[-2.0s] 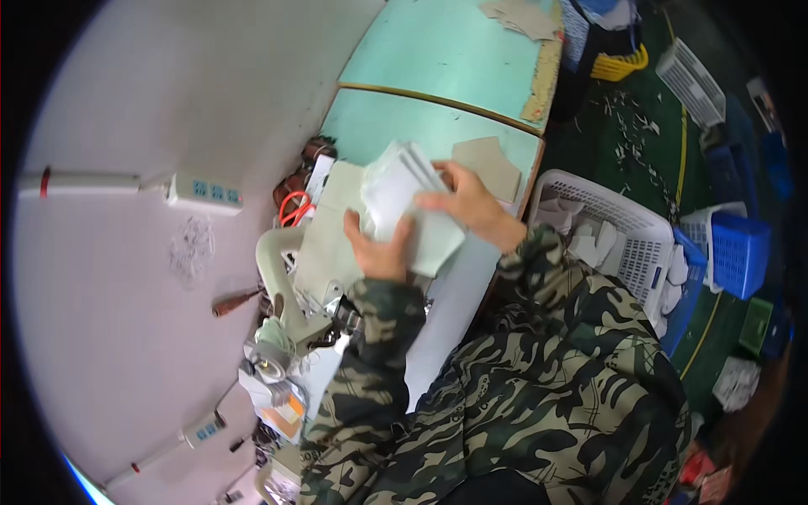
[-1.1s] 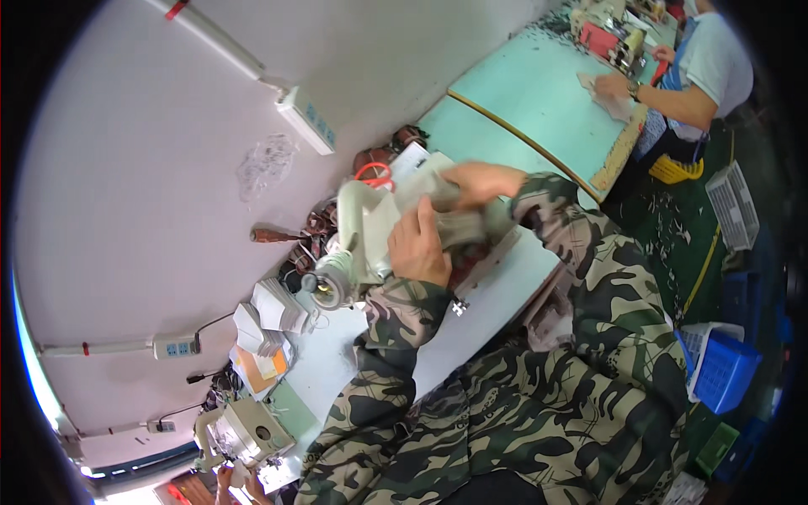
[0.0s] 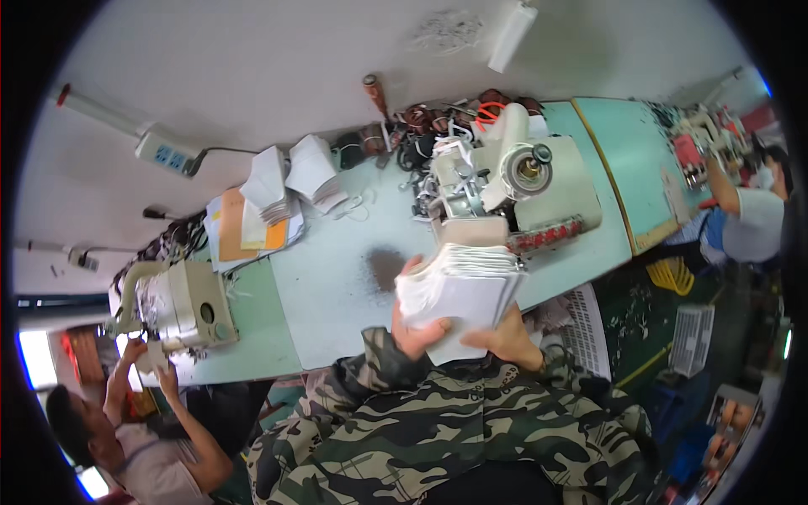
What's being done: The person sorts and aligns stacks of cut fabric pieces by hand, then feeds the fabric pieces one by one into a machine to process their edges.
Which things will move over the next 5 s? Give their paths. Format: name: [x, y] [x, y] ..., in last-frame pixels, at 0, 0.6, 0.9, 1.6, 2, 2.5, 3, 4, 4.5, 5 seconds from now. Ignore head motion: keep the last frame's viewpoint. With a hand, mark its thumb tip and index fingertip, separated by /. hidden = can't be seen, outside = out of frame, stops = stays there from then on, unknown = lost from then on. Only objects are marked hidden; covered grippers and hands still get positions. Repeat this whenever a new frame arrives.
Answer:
stack of white fabric pieces: [460, 297] [477, 355] [475, 344] [530, 365] [502, 340] [487, 374] [479, 391] [400, 420] [374, 423] [374, 419]
small stack of beige fabric pieces: [473, 234] [429, 324] [427, 312] [495, 360] [487, 322] [471, 354] [441, 382] [355, 413] [332, 421] hidden
thin white tie string: [355, 205] [354, 206] [397, 280] [475, 312] [535, 334] [443, 399] [390, 397] [365, 442] hidden hidden
left hand: [451, 324]/[423, 256] [361, 225]/[358, 221] [391, 271]/[389, 264] [475, 329]/[476, 313] [525, 414]/[532, 344] [428, 394]/[417, 368] [346, 390]/[342, 384] [360, 425]/[368, 430] [377, 442]/[356, 421] [364, 428]/[356, 425]
right hand: [464, 339]/[475, 278] [491, 379]/[465, 318] [500, 366]/[462, 308] [555, 373]/[499, 340] [519, 359]/[510, 314] [502, 394]/[494, 340] [501, 405]/[471, 369] [404, 433]/[385, 389] [379, 439]/[360, 406] [432, 414]/[414, 395]

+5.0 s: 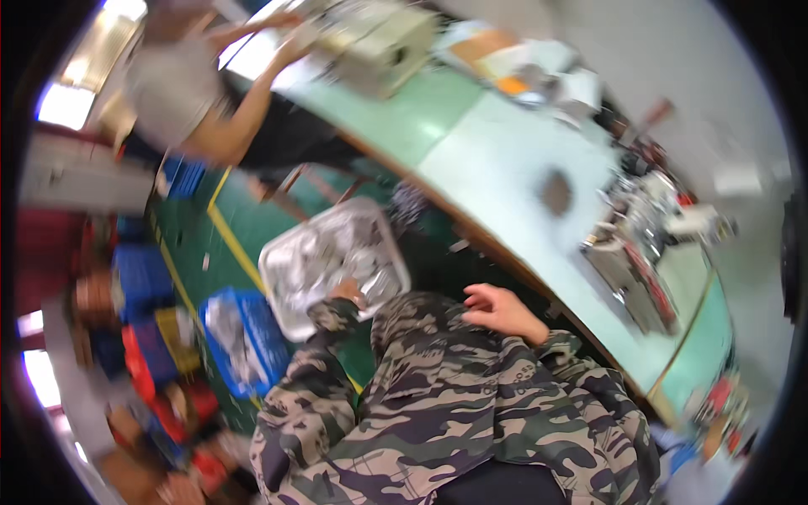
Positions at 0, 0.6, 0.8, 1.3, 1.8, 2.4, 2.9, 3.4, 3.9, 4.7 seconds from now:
stack of white and beige fabric pieces: [543, 69] [543, 69] [548, 65] [530, 69] [577, 195] [575, 173] [550, 176] [565, 186] [573, 167] [642, 281]
stack of beige-topped fabric pieces: hidden hidden hidden hidden hidden hidden hidden [511, 95] [527, 90] [527, 90]
left hand: [361, 281]/[354, 274] [549, 106]/[538, 79] [542, 95]/[537, 57] [510, 73]/[522, 55] [554, 166]/[560, 158] [566, 112]/[565, 112] [538, 165]/[532, 148] [498, 83]/[498, 72] [603, 222]/[620, 204] [533, 194]/[523, 203]
right hand: [469, 320]/[469, 292] [562, 326]/[568, 318] [547, 319]/[555, 312] [573, 221]/[564, 222] [585, 214]/[570, 204] [554, 203]/[592, 194] [534, 190]/[566, 192] [559, 210]/[580, 207] [568, 203]/[568, 194] [653, 307]/[658, 299]

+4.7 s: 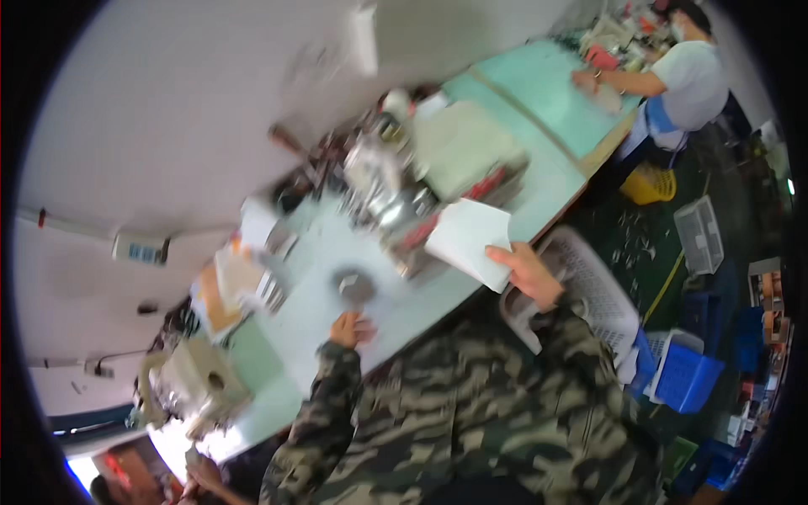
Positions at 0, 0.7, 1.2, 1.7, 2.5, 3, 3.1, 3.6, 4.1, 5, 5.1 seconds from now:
stack of white and beige fabric pieces: [471, 241] [483, 326] [477, 326] [420, 314] [357, 341] [341, 310] [330, 297] [321, 292] [264, 328] [275, 360] [282, 353]
beige fabric piece: hidden hidden hidden hidden hidden hidden hidden hidden [316, 267] [349, 285] [349, 285]
left hand: [359, 297]/[367, 299] [465, 300]/[470, 287] [448, 285]/[480, 274] [401, 303]/[393, 277] [335, 320]/[357, 306] [321, 312]/[357, 300] [313, 304]/[344, 288] [316, 293]/[340, 278] [254, 350]/[265, 318] [276, 367]/[286, 350] [283, 363]/[295, 348]
right hand: [505, 234]/[499, 210] [493, 333]/[476, 327] [496, 330]/[476, 325] [433, 327]/[417, 299] [375, 352]/[364, 321] [355, 302]/[325, 275] [348, 306]/[331, 272] [345, 314]/[336, 287] [350, 269]/[343, 267] [316, 362]/[307, 341] [308, 372]/[303, 349]

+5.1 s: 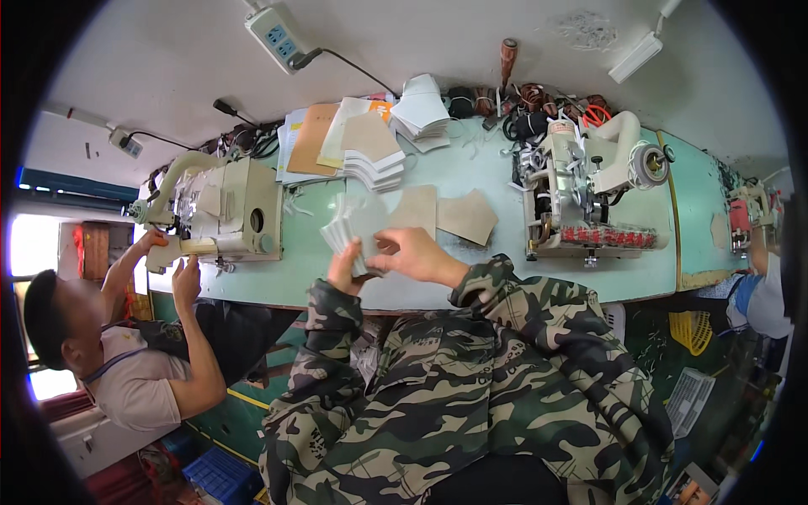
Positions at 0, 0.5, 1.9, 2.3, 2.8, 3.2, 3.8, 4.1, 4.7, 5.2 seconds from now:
stack of white and beige fabric pieces: [357, 231] [398, 215] [417, 210] [419, 216] [420, 216] [423, 216] [402, 225] [406, 225] [372, 225] [396, 221]
left hand: [351, 240]/[366, 234] [402, 228]/[408, 219] [424, 214]/[432, 216] [422, 218]/[432, 220] [422, 218]/[430, 223] [422, 238]/[426, 228] [394, 235]/[413, 227] [401, 235]/[418, 228] [366, 245]/[377, 235] [398, 237]/[401, 225]
right hand: [377, 266]/[381, 240] [419, 244]/[419, 238] [435, 235]/[432, 236] [437, 241]/[431, 241] [438, 251]/[430, 246] [446, 256]/[447, 255] [410, 266]/[420, 229] [417, 263]/[422, 227] [388, 260]/[392, 249] [417, 248]/[421, 246]

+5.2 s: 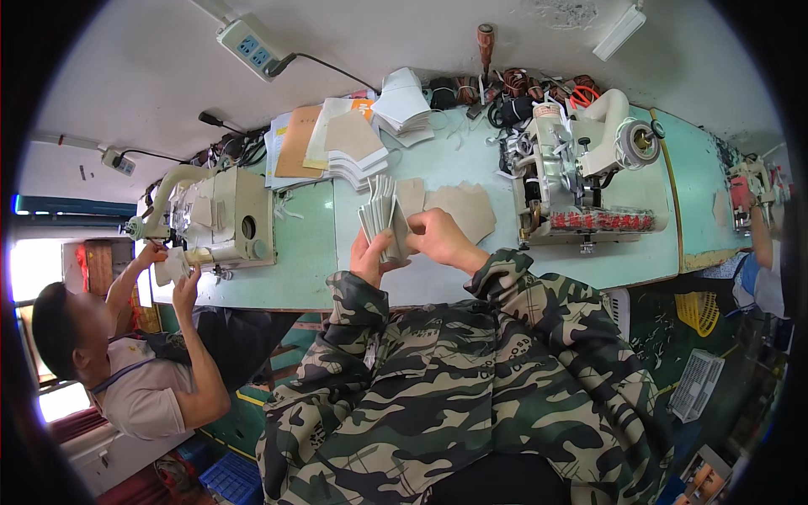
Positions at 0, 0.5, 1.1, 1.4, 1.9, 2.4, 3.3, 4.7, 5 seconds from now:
stack of white and beige fabric pieces: [384, 218] [382, 227] [384, 231] [383, 232] [348, 233] [368, 225] [377, 228] [392, 234] [372, 237]
left hand: [387, 234]/[390, 221] [373, 244]/[385, 227] [381, 237]/[398, 227] [378, 241]/[396, 232] [347, 240]/[359, 238] [373, 234]/[379, 238] [382, 238]/[387, 243] [396, 250]/[401, 252] [359, 255]/[361, 255]
right hand: [407, 243]/[412, 242] [422, 248]/[434, 202] [407, 257]/[405, 223] [411, 253]/[405, 229] [381, 258]/[380, 243] [391, 253]/[390, 245] [396, 247]/[394, 252] [404, 258]/[407, 255] [447, 239]/[446, 239]

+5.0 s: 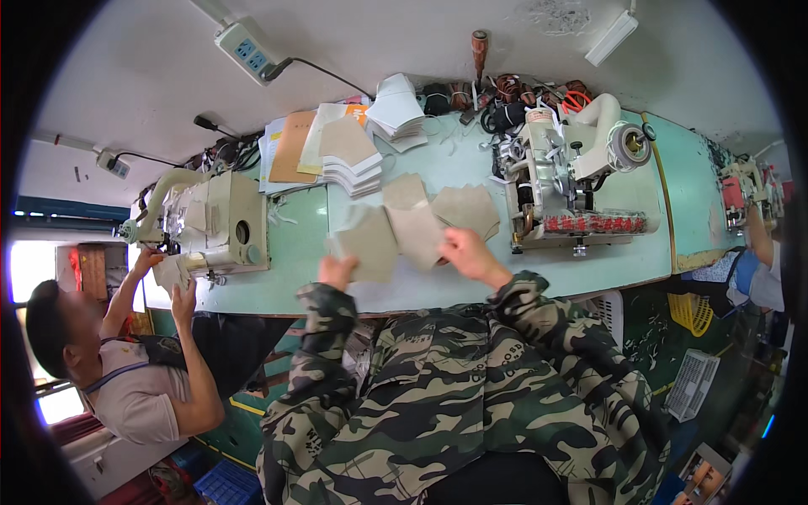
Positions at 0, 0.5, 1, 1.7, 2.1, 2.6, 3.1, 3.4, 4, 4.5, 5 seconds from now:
stack of white and beige fabric pieces: [365, 242] [378, 245] [355, 235] [383, 250] [366, 235] [399, 213] stops
stack of beige-topped fabric pieces: [350, 155] [350, 155] [350, 155] [350, 155] [350, 155] [350, 155] [350, 149] [333, 158] [336, 256] [367, 275] [407, 289]
beige fabric piece: [420, 235] [456, 216] [456, 216] [456, 216] hidden hidden hidden hidden hidden hidden hidden
beige fabric piece: hidden hidden [395, 221] [399, 198] [399, 198] hidden hidden hidden hidden hidden hidden
beige fabric piece: hidden hidden hidden hidden [420, 224] [464, 213] stops
left hand: [352, 261]/[355, 260] [378, 250]/[390, 253] [355, 247]/[362, 260] [382, 251]/[396, 270] [356, 238]/[372, 250] [343, 194]/[326, 197] [355, 160]/[322, 165] [335, 174]/[305, 170] [337, 278]/[318, 260] [361, 298]/[352, 267] [408, 307]/[395, 264]
right hand: [440, 244]/[439, 244] [393, 283]/[389, 242] [406, 242]/[407, 214] [395, 269]/[391, 268] [444, 232]/[441, 239] [458, 237]/[467, 208] [427, 231]/[433, 201] [421, 234]/[427, 201] [423, 265]/[432, 240] [406, 291]/[392, 245] [429, 300]/[421, 270]

